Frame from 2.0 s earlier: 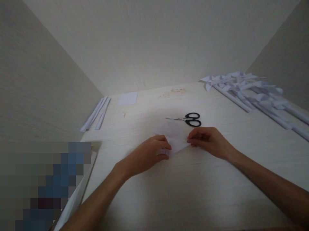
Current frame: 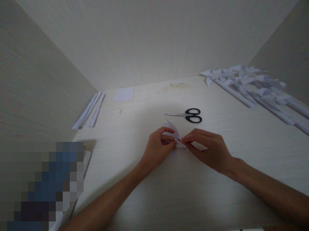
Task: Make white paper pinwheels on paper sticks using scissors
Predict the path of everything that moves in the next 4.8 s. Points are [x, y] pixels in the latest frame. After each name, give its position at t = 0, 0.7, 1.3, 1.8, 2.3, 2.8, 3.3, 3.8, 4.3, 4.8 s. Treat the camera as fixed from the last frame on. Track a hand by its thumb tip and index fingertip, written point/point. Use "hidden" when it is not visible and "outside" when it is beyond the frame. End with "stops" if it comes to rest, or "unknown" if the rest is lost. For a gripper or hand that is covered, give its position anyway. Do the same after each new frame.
white paper pinwheel head: [175, 136] [175, 136] [173, 134] [173, 129] [172, 125] [172, 123] [173, 125] [178, 139] [182, 152] [185, 159]
left hand: [177, 144]/[175, 134] [178, 140]/[175, 132] [176, 140]/[173, 127] [180, 139]/[172, 124] [182, 138]/[172, 129] [173, 137]/[170, 129] [162, 134]/[164, 129] [164, 148]/[168, 143] [171, 165]/[168, 171] [178, 163]/[174, 163]
right hand: [186, 142]/[181, 145] [180, 141]/[182, 137] [178, 140]/[185, 137] [180, 140]/[187, 134] [183, 137]/[189, 134] [184, 138]/[190, 131] [186, 137]/[191, 127] [197, 142]/[194, 134] [197, 151]/[192, 141] [195, 154]/[191, 145]

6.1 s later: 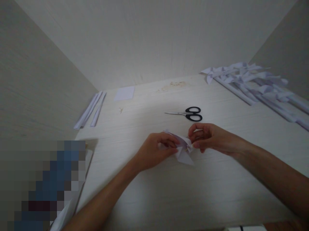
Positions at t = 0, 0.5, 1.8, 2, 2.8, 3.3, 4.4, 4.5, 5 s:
white paper pinwheel head: [183, 146] [182, 150] [180, 143] [180, 146] [181, 143] [178, 141] [174, 140] stops
left hand: [177, 150]/[182, 146] [179, 152]/[182, 149] [177, 147]/[181, 145] [176, 146]/[179, 143] [175, 142]/[177, 141] [175, 141]/[175, 139] [161, 137]/[158, 129] [162, 137]/[160, 130] [162, 136]/[160, 134]
right hand: [192, 147]/[191, 138] [188, 149]/[190, 143] [186, 139]/[188, 142] [187, 139]/[189, 144] [188, 143]/[185, 148] [182, 143]/[182, 146] [187, 137]/[186, 143] stops

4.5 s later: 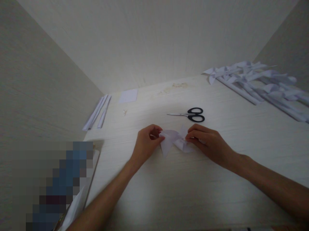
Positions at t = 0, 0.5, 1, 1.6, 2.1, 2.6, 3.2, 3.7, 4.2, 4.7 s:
left hand: [164, 137]/[162, 131] [164, 137]/[162, 135] [162, 135]/[162, 133] [164, 137]/[162, 135] [164, 135]/[162, 138] [164, 132]/[160, 134] [171, 139]/[169, 140] [170, 145]/[171, 142] stops
right hand: [189, 137]/[187, 143] [189, 137]/[188, 142] [188, 137]/[189, 140] [188, 136]/[188, 140] [186, 138]/[186, 141] [185, 139]/[185, 142] [186, 138]/[186, 141] [187, 140]/[185, 144] [186, 143]/[185, 145] [188, 144]/[185, 146]

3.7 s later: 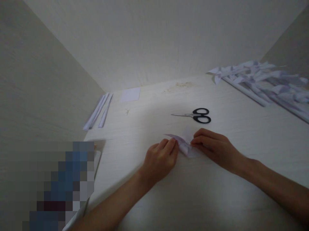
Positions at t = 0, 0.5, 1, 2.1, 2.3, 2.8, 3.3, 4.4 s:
white paper pinwheel head: [184, 145] [184, 144] [186, 146] [193, 157] [194, 155] [196, 154] [198, 154] [200, 164]
left hand: [176, 148]/[177, 144] [175, 145]/[176, 144] [176, 146]/[177, 144] [187, 153]/[192, 154] [190, 154]/[190, 157] [191, 152]/[187, 159] [191, 150]/[189, 158] [192, 155]/[190, 165]
right hand: [195, 142]/[192, 146] [194, 145]/[192, 148] [196, 147]/[193, 148] [194, 144]/[199, 146] [193, 142]/[198, 145] [193, 144]/[196, 144] [193, 148]/[196, 147] [191, 148]/[194, 152]

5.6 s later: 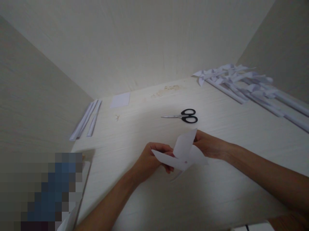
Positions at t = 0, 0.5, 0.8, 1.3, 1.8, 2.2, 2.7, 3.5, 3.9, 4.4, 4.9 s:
white paper pinwheel head: [185, 157] [186, 160] [187, 159] [181, 148] [182, 142] [181, 144] [181, 144] [178, 147] [177, 148] [175, 150] [177, 148]
left hand: [177, 153]/[177, 160] [179, 155]/[179, 161] [179, 155]/[178, 160] [165, 137]/[169, 139] [176, 157]/[178, 150] [176, 152]/[175, 145] [175, 151]/[176, 146] [173, 149]/[180, 155] [174, 151]/[181, 156] [173, 150]/[179, 157] [169, 149]/[177, 154]
right hand: [180, 150]/[178, 152] [180, 151]/[183, 151] [180, 152]/[183, 152] [180, 144]/[180, 143] [179, 144]/[182, 141] [179, 142]/[180, 144] [180, 141]/[181, 144] [184, 143]/[183, 147] [182, 146]/[180, 151] [176, 148]/[176, 152] [184, 151]/[177, 136]

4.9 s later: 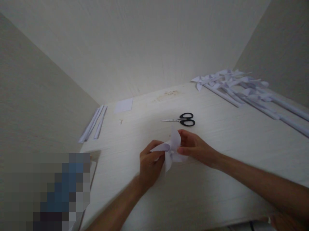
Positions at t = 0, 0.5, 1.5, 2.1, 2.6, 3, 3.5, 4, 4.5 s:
white paper pinwheel head: [171, 149] [177, 150] [188, 138] [198, 129] [193, 131] [192, 131] [193, 132] [187, 131] [187, 128]
rolled white paper stick: [101, 122] [101, 122] [101, 114] [163, 170] [164, 171] [163, 170] [165, 170] [164, 171] [169, 172]
left hand: [165, 150]/[172, 154] [170, 155]/[171, 155] [101, 97]/[104, 98] [176, 148]/[182, 155] [177, 150]/[183, 152] [176, 151]/[180, 142] [174, 152]/[178, 142] [177, 153]/[180, 142] [178, 154]/[183, 148]
right hand: [176, 151]/[172, 138] [175, 157]/[175, 151] [188, 142]/[184, 135] [198, 129]/[193, 126] [194, 132]/[190, 128] [192, 133]/[190, 130] [193, 133]/[189, 129] [188, 136]/[185, 132] [195, 130]/[181, 128]

